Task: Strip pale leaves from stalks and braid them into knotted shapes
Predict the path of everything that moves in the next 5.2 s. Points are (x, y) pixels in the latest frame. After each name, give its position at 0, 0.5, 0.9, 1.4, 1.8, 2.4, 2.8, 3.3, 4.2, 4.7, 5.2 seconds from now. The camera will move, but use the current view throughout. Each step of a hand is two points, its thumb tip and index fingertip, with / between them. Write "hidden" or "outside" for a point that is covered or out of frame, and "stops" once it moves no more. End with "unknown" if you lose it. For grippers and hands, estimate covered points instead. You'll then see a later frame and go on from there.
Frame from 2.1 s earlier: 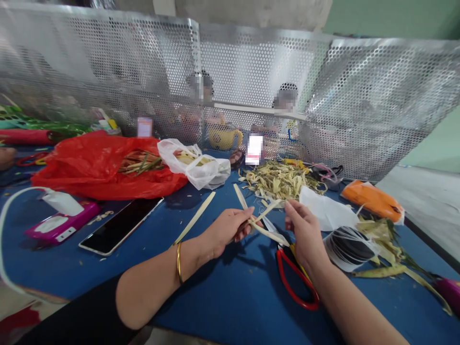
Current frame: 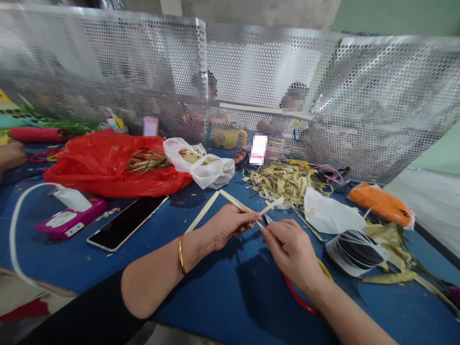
knotted pale leaf strips: (258, 216) (256, 219) (259, 233) (263, 241) (264, 242) (257, 220) (268, 205) (270, 211) (254, 212) (255, 219) (254, 220)
left hand: (268, 217)/(259, 224) (262, 206)/(258, 226) (271, 233)/(267, 244) (273, 252)/(272, 262) (275, 240)/(273, 252) (265, 218)/(262, 220) (241, 184)/(270, 210) (266, 221)/(268, 222) (261, 210)/(262, 215) (263, 219)/(260, 218) (260, 215)/(258, 218)
right hand: (264, 229)/(272, 249) (269, 214)/(265, 233) (269, 215)/(270, 227) (260, 229)/(262, 239) (275, 215)/(275, 220) (264, 227)/(268, 242) (287, 211)/(279, 212) (295, 213)/(280, 211) (269, 222)/(271, 228) (257, 235)/(269, 254) (257, 235)/(267, 254)

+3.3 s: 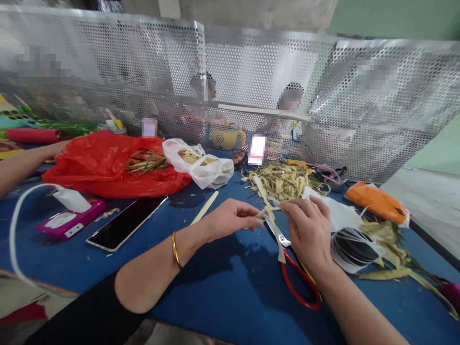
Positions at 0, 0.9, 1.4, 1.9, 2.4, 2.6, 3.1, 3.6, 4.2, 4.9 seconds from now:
knotted pale leaf strips: (269, 210) (253, 211) (254, 218) (253, 219) (255, 222) (256, 224) (263, 254) (255, 231) (257, 223) (258, 222)
left hand: (264, 220)/(267, 221) (260, 209)/(261, 214) (262, 218)/(258, 217) (258, 214)/(257, 217) (263, 218)/(259, 225) (261, 221)/(259, 227) (268, 248)/(264, 262) (262, 221)/(261, 236) (262, 219)/(265, 222) (267, 222)/(266, 222)
right hand: (293, 211)/(278, 210) (268, 220)/(270, 227) (256, 233)/(268, 252) (256, 233)/(266, 252) (268, 214)/(270, 224) (274, 211)/(273, 217) (265, 217)/(268, 228) (268, 223)/(264, 225) (262, 229)/(258, 231) (263, 226)/(261, 232)

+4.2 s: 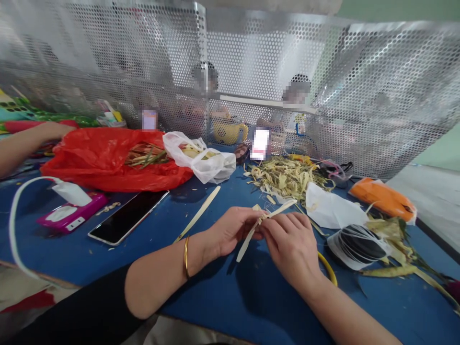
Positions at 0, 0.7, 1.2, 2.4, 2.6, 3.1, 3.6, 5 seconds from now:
knotted pale leaf strips: (260, 219) (261, 218) (255, 211) (257, 211) (257, 211) (255, 206) (263, 213) (266, 228)
left hand: (266, 215)/(269, 218) (271, 218)/(269, 218) (263, 212)/(261, 209) (267, 213)/(260, 217) (265, 214)/(260, 217) (261, 207)/(260, 209) (270, 218)/(262, 216) (264, 235)/(266, 240)
right hand: (265, 225)/(261, 228) (267, 222)/(264, 228) (264, 219)/(264, 224) (266, 218)/(264, 220) (271, 220)/(265, 221) (265, 214)/(257, 226) (272, 214)/(266, 221) (269, 219)/(266, 229)

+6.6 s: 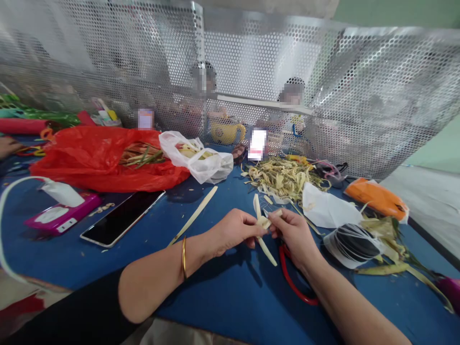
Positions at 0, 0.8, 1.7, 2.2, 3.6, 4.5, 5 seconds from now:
knotted pale leaf strips: (262, 224) (255, 214) (253, 217) (253, 215) (262, 239) (257, 215) (256, 218)
left hand: (271, 231)/(264, 239) (268, 221)/(260, 227) (265, 217)/(255, 222) (264, 212)/(257, 217) (269, 240)/(266, 246) (265, 214)/(261, 222) (269, 221)/(262, 221)
right hand: (265, 212)/(269, 224) (253, 236)/(251, 241) (249, 245)/(249, 254) (261, 221)/(263, 230) (266, 215)/(265, 220) (255, 243)/(243, 236) (252, 245)/(252, 257)

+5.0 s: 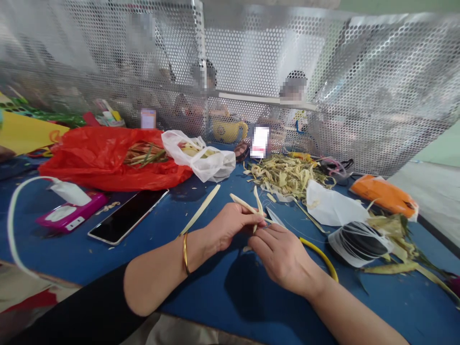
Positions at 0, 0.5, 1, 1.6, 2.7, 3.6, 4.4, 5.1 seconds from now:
knotted pale leaf strips: (259, 216) (256, 209) (258, 214) (263, 219) (270, 243) (267, 229) (259, 209) (264, 203)
left hand: (272, 219)/(266, 220) (266, 209)/(261, 213) (273, 212)/(260, 217) (274, 215)/(267, 228) (281, 246)/(269, 258) (277, 229)/(272, 238) (270, 212)/(262, 207) (249, 202)/(266, 201)
right hand: (256, 243)/(255, 255) (260, 227)/(258, 215) (268, 221)/(277, 242) (271, 207)/(271, 223) (268, 215)/(274, 228) (273, 207)/(273, 216) (257, 220)/(261, 240) (269, 214)/(274, 236)

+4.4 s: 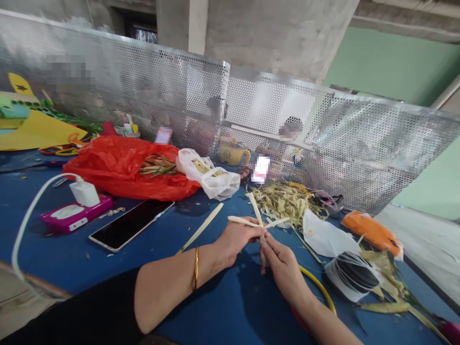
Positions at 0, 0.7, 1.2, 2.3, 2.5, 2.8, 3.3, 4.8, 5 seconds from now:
knotted pale leaf strips: (262, 228) (268, 223) (267, 227) (264, 238) (264, 239) (264, 233) (263, 232) (261, 228) (264, 235)
left hand: (273, 232)/(265, 227) (254, 221)/(269, 221) (271, 228)/(272, 228) (265, 238)/(266, 249) (266, 238)/(268, 248) (267, 236)/(274, 241) (276, 238)/(277, 241) (266, 234)/(265, 228) (269, 242)/(272, 241)
right hand: (261, 238)/(262, 261) (272, 234)/(275, 257) (270, 237)/(276, 261) (272, 241)/(270, 243) (272, 242)/(265, 242) (273, 241)/(269, 245) (259, 254)/(250, 250) (273, 249)/(254, 245) (278, 240)/(266, 237)

